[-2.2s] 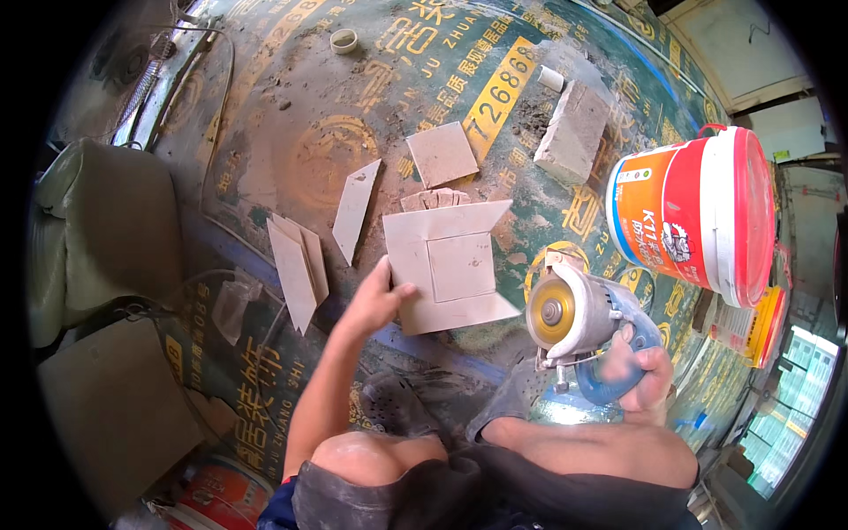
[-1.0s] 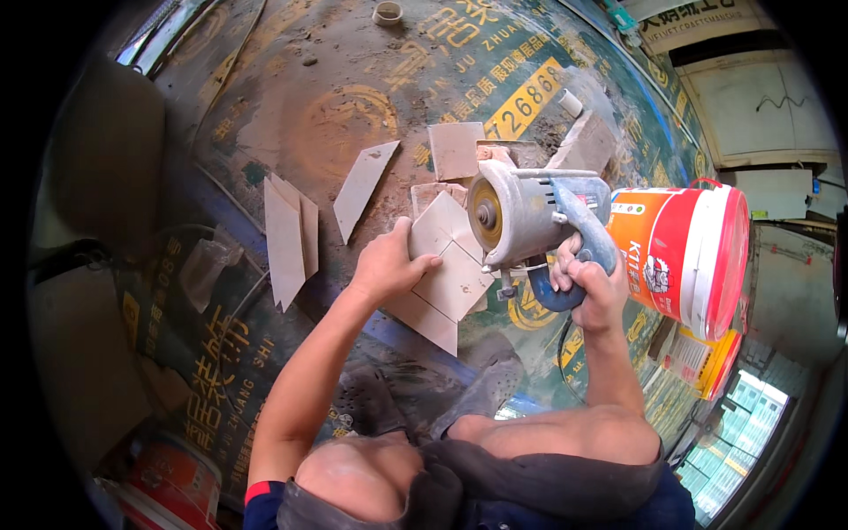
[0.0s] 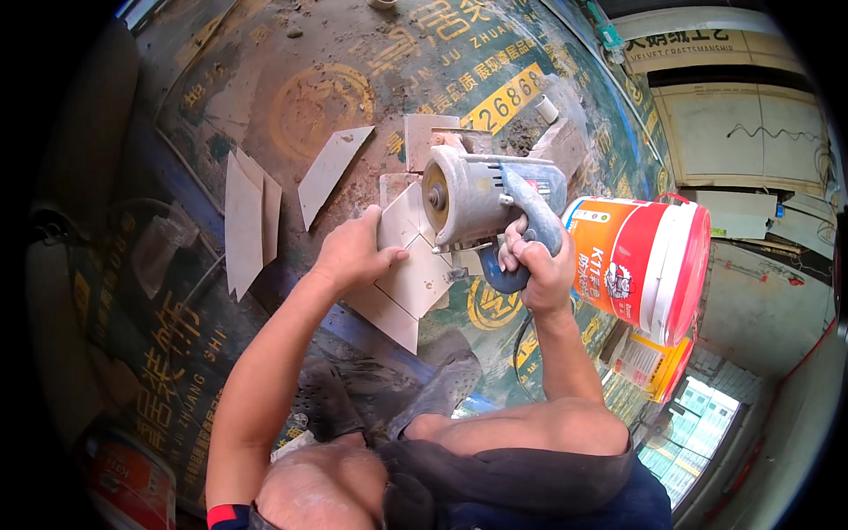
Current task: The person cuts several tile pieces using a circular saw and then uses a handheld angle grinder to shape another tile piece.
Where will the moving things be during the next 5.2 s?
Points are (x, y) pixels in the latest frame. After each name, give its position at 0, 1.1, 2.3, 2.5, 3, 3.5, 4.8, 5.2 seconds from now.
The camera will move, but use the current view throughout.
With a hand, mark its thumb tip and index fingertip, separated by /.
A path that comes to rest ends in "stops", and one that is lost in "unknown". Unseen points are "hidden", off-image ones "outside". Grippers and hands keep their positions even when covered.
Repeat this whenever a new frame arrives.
handheld circular tile saw with blue handle: (490, 203) (482, 204) (479, 198) (479, 197) (478, 197) (478, 198) (477, 209) (478, 216)
right hand: (521, 243)/(518, 226) (511, 236)/(510, 222) (510, 222)/(509, 213) (510, 222)/(508, 214) (508, 220)/(508, 213) (508, 219)/(504, 212) (502, 235)/(502, 228) (498, 243)/(498, 234)

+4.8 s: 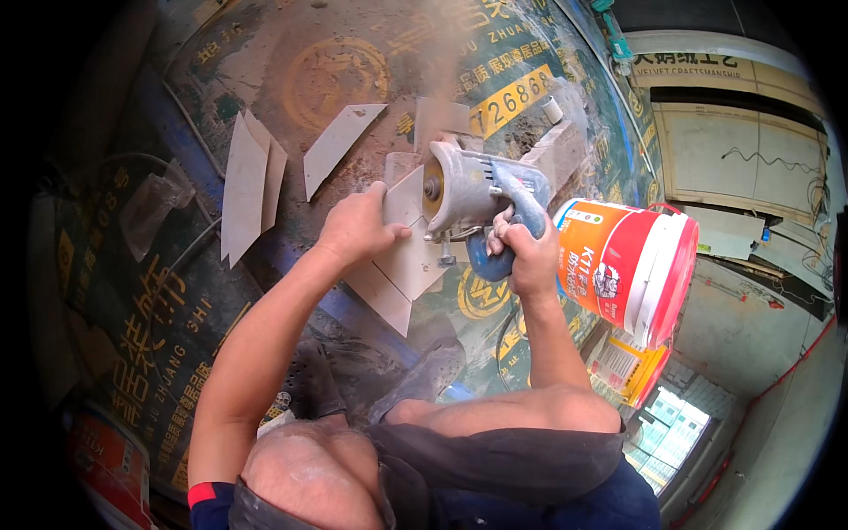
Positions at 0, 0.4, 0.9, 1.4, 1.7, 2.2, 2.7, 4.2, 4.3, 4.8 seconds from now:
handheld circular tile saw with blue handle: (484, 196) (484, 203) (562, 272) (543, 328) (548, 309) (557, 286) (563, 281) (555, 281) (553, 284) (544, 293)
large beige tile with square marking: (407, 252) (405, 258) (513, 253) stops
beige trapezoid tile strip: hidden hidden (458, 235) (499, 207) (415, 189) (432, 260) (435, 273) (432, 285) (435, 278) (434, 260)
left hand: (404, 230)/(377, 207) (402, 230)/(376, 205) (449, 213)/(466, 189) (479, 215)/(465, 200) (434, 143)/(432, 148) (440, 226)/(443, 222) (443, 240)/(447, 238) (442, 257)/(440, 254) (446, 252)/(444, 250) (448, 228)/(443, 233)
right hand: (505, 223)/(506, 217) (501, 231)/(501, 222) (593, 317)/(588, 297) (573, 362)/(569, 347) (586, 348)/(577, 330) (568, 338)/(560, 307) (573, 335)/(561, 303) (563, 324)/(560, 304) (562, 325)/(560, 305) (557, 339)/(550, 309)

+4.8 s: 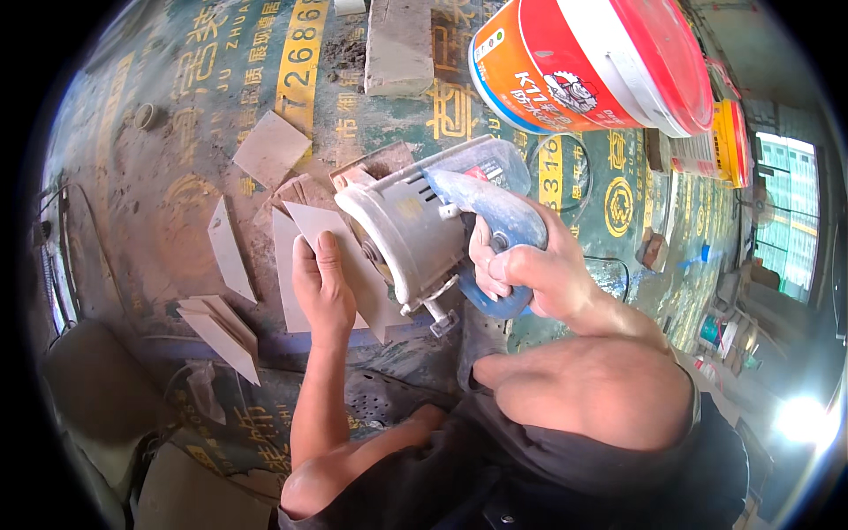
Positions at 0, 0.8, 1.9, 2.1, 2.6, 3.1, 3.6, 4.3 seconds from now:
handheld circular tile saw with blue handle: (435, 223) (439, 237) (479, 224) (479, 227) (472, 231) (441, 196) (425, 202) (433, 208)
beige trapezoid tile strip: (347, 265) (352, 254) (296, 321) (264, 306) (257, 291) (379, 296) stops
left hand: (324, 236)/(338, 232) (332, 226)/(341, 235) (281, 364)/(277, 316) (245, 337)/(239, 324) (208, 272)/(220, 261) (337, 247)/(344, 248) (346, 243)/(353, 246) (349, 240)/(355, 251)
right hand: (497, 265)/(469, 227) (506, 275)/(464, 233) (554, 251)/(531, 226) (553, 253)/(530, 228) (550, 253)/(529, 232) (499, 252)/(482, 218) (487, 258)/(468, 218) (496, 256)/(471, 220)

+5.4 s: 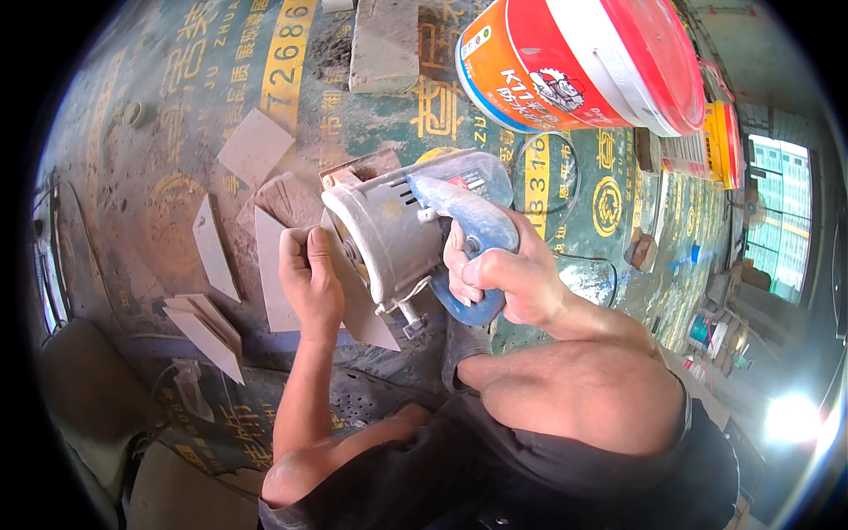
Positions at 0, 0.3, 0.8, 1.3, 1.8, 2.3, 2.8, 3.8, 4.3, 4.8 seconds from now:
handheld circular tile saw with blue handle: (413, 228) (413, 229) (408, 234) (408, 237) (408, 241) (408, 244) (408, 250) (408, 261) (410, 267) (411, 270)
beige trapezoid tile strip: (352, 289) (350, 287) (346, 284) (343, 280) (340, 278) (336, 278) (334, 274) (328, 270) stops
left hand: (316, 229)/(322, 244) (313, 229)/(320, 242) (308, 224)/(315, 238) (305, 221)/(312, 233) (301, 218)/(311, 229) (298, 215)/(306, 227) (294, 214)/(303, 225) (288, 210)/(299, 219) (283, 208)/(294, 218) (282, 207)/(291, 215)
right hand: (471, 268)/(451, 239) (469, 271)/(447, 240) (467, 273)/(446, 245) (466, 277)/(447, 250) (463, 280)/(449, 253) (462, 284)/(446, 255) (466, 291)/(445, 262) (464, 295)/(448, 271) (469, 302)/(449, 275) (472, 303)/(452, 278)

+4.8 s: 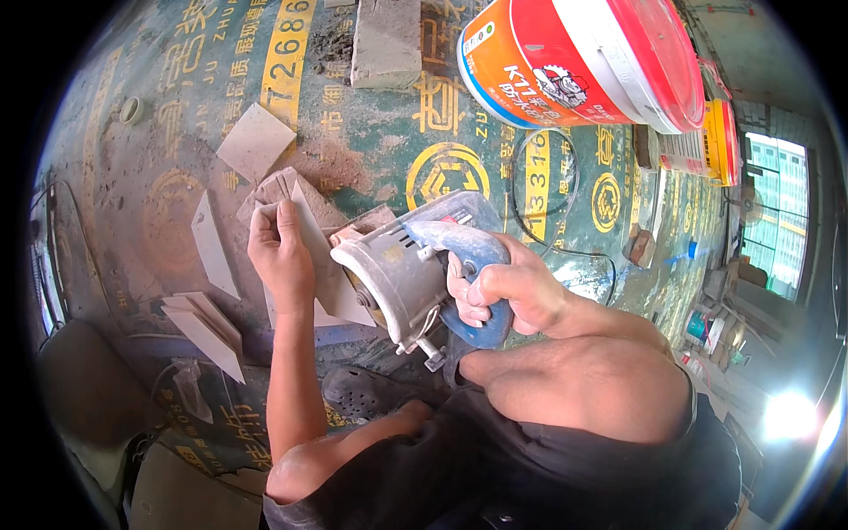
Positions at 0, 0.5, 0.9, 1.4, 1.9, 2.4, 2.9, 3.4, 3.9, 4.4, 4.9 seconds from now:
handheld circular tile saw with blue handle: (419, 265) (420, 269) (426, 269) (459, 250) (491, 232) (486, 215) (430, 199) (307, 181) (278, 187) stops
large beige tile with square marking: (326, 315) (326, 315) (326, 315) (326, 315) (326, 315) (294, 273) (301, 256) (304, 261) (313, 263) stops
beige trapezoid tile strip: (326, 262) (326, 262) (330, 261) (222, 255) (214, 232) (211, 249) stops
left hand: (285, 203)/(295, 211) (285, 202)/(294, 211) (285, 201)/(295, 210) (187, 204)/(191, 210) (224, 253)/(223, 259) (303, 303)/(299, 294) (295, 257)/(293, 270) (328, 266)/(299, 261) stops
right hand: (480, 298)/(460, 273) (478, 297)/(453, 272) (482, 297)/(461, 272) (533, 274)/(503, 247) (568, 248)/(546, 226) (565, 221)/(540, 206) (517, 226)/(500, 203) (364, 203)/(356, 174) (323, 205)/(316, 181) (326, 200)/(321, 180) (326, 194)/(321, 179)

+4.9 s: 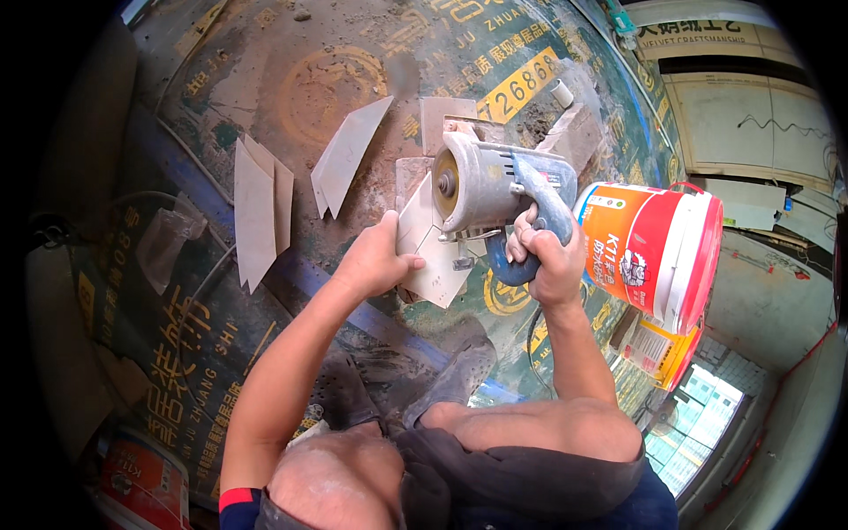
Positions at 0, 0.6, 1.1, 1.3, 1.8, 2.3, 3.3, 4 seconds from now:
handheld circular tile saw with blue handle: (501, 191) (501, 188) (499, 184) (498, 183) (496, 178) (495, 182) (492, 195) (496, 211)
large beige tile with square marking: (433, 254) (435, 254) (436, 256) (436, 256) (436, 255) (434, 256) (431, 259) (429, 273)
right hand: (532, 230)/(529, 217) (528, 225)/(527, 213) (528, 214)/(527, 206) (527, 214)/(525, 204) (524, 209)/(524, 200) (523, 213)/(522, 202) (522, 229)/(520, 221) (546, 252)/(545, 235)

